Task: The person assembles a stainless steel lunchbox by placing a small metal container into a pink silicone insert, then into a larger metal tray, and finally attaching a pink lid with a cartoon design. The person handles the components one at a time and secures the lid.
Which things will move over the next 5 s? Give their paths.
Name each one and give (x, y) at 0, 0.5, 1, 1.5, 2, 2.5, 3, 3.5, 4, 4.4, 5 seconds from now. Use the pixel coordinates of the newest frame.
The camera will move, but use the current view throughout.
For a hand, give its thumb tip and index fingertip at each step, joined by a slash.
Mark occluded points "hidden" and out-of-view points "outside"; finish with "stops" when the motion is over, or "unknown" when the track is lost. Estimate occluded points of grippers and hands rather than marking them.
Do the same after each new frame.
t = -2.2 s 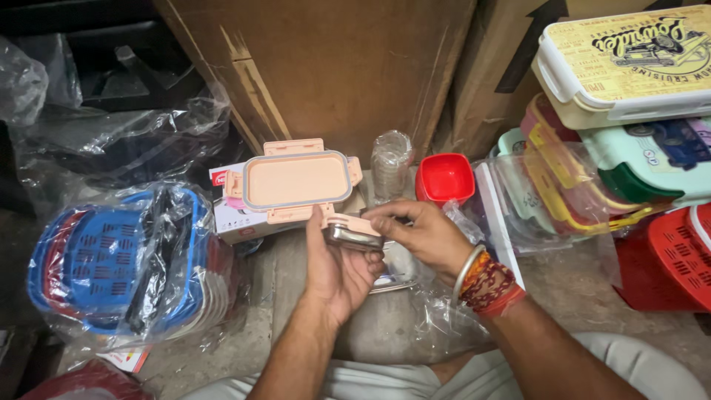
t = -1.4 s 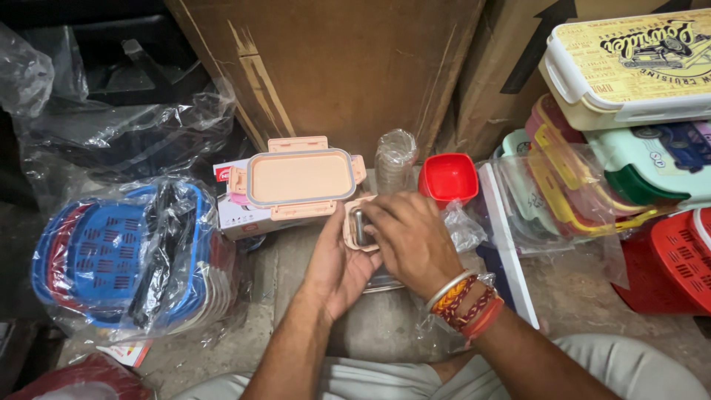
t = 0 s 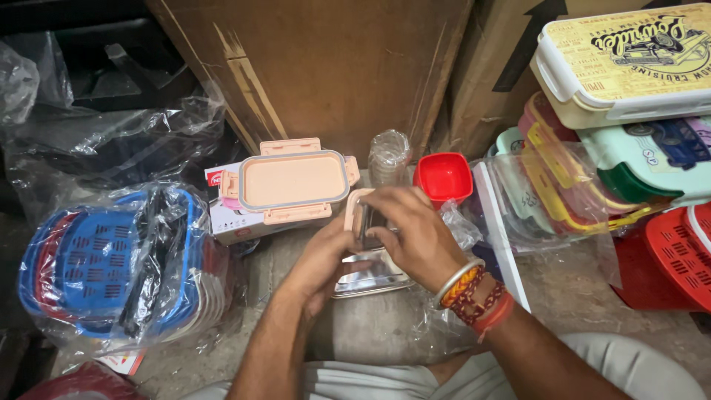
small steel container with pink rim: (368, 223) (355, 222) (351, 211) (349, 219) (358, 221) (362, 225) (360, 221) hidden hidden hidden hidden
small pink clip lid: (354, 213) (352, 211) (337, 204) (337, 209) (355, 228) (363, 234) (367, 210) (363, 239) (375, 233) (377, 240) (360, 220)
left hand: (354, 246)/(368, 215) (373, 242)/(370, 206) (366, 231)/(360, 199) (369, 234)/(359, 204) (320, 209)/(360, 203) (351, 218)/(345, 201) (342, 218)/(346, 207) (336, 215)/(378, 210) (342, 226)/(365, 207) (340, 213)/(377, 216) (329, 214)/(339, 209)
right hand: (376, 232)/(366, 197) (371, 231)/(363, 213) (375, 219)/(379, 199) (376, 220)/(370, 204) (368, 229)/(377, 212) (383, 209)/(378, 211) (372, 236)/(373, 199) (352, 257)/(362, 199) (341, 281)/(342, 217) (396, 197)/(380, 205) (391, 217)/(388, 202)

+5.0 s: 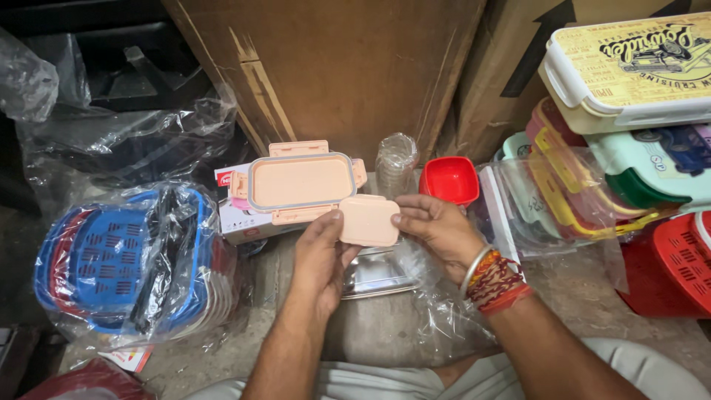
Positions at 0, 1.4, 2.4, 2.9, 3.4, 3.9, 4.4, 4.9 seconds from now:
small steel container with pink rim: hidden hidden hidden hidden hidden (366, 218) (371, 215) (317, 186)
small pink clip lid: (368, 221) (385, 224) (377, 226) (377, 231) (370, 220) (377, 210) (385, 194) (409, 182)
left hand: (336, 215)/(346, 210) (362, 227)/(364, 213) (351, 218)/(354, 215) (357, 221)/(368, 206) (353, 216)/(359, 202) (357, 218)/(353, 199) (353, 221)/(352, 199) (316, 214)/(299, 193)
right hand: (398, 218)/(395, 203) (402, 211)/(392, 213) (400, 216)/(389, 221) (399, 221)/(397, 222) (375, 248)/(384, 210) (386, 235)/(378, 210) (402, 204)/(390, 198) (435, 176)/(419, 177)

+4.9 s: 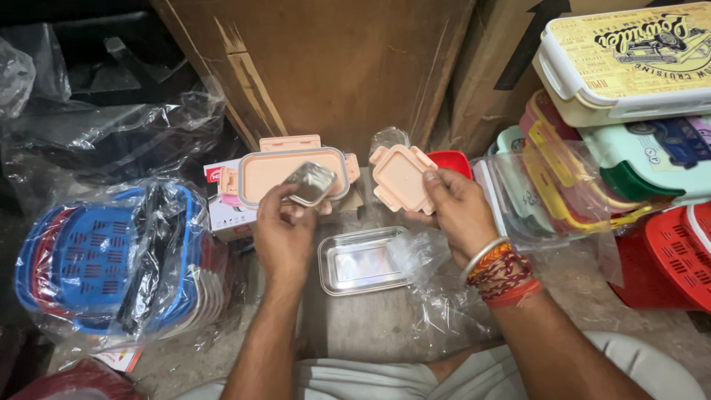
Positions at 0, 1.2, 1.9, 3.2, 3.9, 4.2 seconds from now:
small pink clip lid: (403, 179) (350, 221) (362, 215) (365, 208) (348, 221) (357, 211)
left hand: (311, 212)/(293, 191) (320, 209)/(366, 199) (341, 209)/(370, 192) (352, 204)/(370, 192) (333, 201)/(345, 194) (347, 206)/(358, 195)
right hand: (430, 173)/(414, 174) (345, 251)/(356, 206) (370, 239)/(358, 221) (357, 245)/(353, 231) (374, 252)/(357, 239) (368, 250)/(361, 238)

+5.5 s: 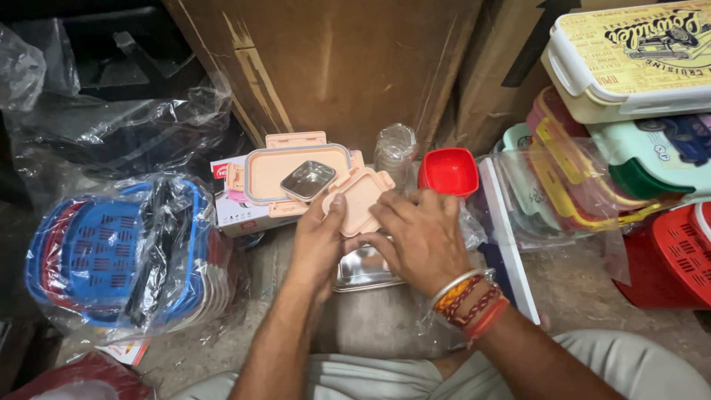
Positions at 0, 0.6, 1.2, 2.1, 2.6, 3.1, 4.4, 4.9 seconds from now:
small pink clip lid: (360, 203) (369, 205) (375, 207) (382, 225) (386, 233) (400, 241) (372, 223) (378, 225)
left hand: (337, 197)/(347, 184) (339, 188)/(371, 187) (347, 202)/(355, 187) (362, 212)/(365, 209) (361, 209)/(377, 210) (378, 218)/(382, 217) (339, 202)/(357, 200) (347, 205)/(363, 205)
right hand: (369, 239)/(375, 210) (353, 258)/(362, 198) (393, 207)/(394, 193) (396, 206)/(391, 189) (390, 203)/(385, 199) (405, 200)/(396, 206) (406, 201)/(390, 205) (401, 199)/(402, 205)

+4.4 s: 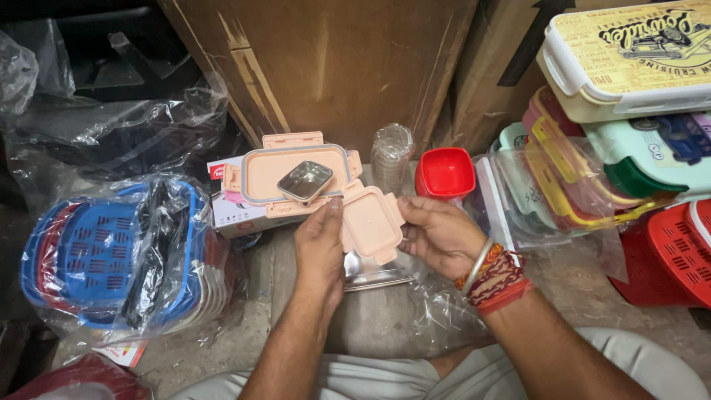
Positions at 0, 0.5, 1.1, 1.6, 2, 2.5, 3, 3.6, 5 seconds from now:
small steel container with pink rim: (306, 180) (306, 180) (306, 180) (306, 180) (306, 180) (306, 180) (306, 180) (309, 180) (358, 204)
small pink clip lid: (370, 223) (377, 225) (356, 225) (373, 218) (356, 203) (385, 210) (369, 241) (374, 250) (375, 264)
left hand: (337, 203)/(355, 201) (345, 206)/(360, 205) (323, 202)/(338, 194) (343, 202)/(361, 207) (319, 201)/(337, 194) (362, 217)/(373, 204) (353, 214)/(363, 210) (317, 208)/(288, 181) (366, 213)/(342, 176)
right hand: (404, 201)/(388, 206) (399, 199)/(399, 205) (385, 228)/(374, 200) (398, 201)/(394, 202) (400, 206)/(389, 203) (417, 188)/(406, 195) (387, 218)/(387, 221) (388, 248)/(389, 232) (383, 211)/(376, 213)

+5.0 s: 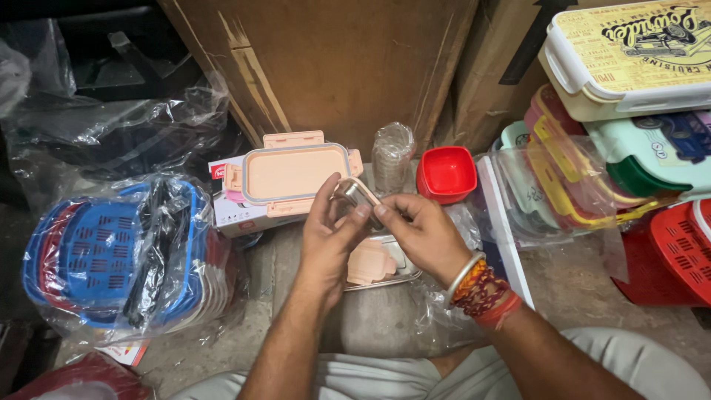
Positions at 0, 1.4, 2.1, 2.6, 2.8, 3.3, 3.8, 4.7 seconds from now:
small steel container with pink rim: (355, 204) (375, 204) (365, 208) (366, 217) (379, 212) (354, 216) (355, 216) (376, 204)
left hand: (364, 213)/(340, 177) (362, 214)/(376, 204) (330, 200)/(355, 198) (347, 201)/(364, 212) (359, 214)/(378, 216) (326, 201)/(351, 199) (333, 204)/(350, 198) (341, 202)/(356, 192)
right hand: (381, 211)/(374, 213) (375, 216)/(379, 189) (378, 240)/(368, 197) (366, 228)/(374, 196) (379, 207)/(391, 186) (362, 249)/(346, 224) (365, 244)/(355, 206) (382, 204)/(382, 176)

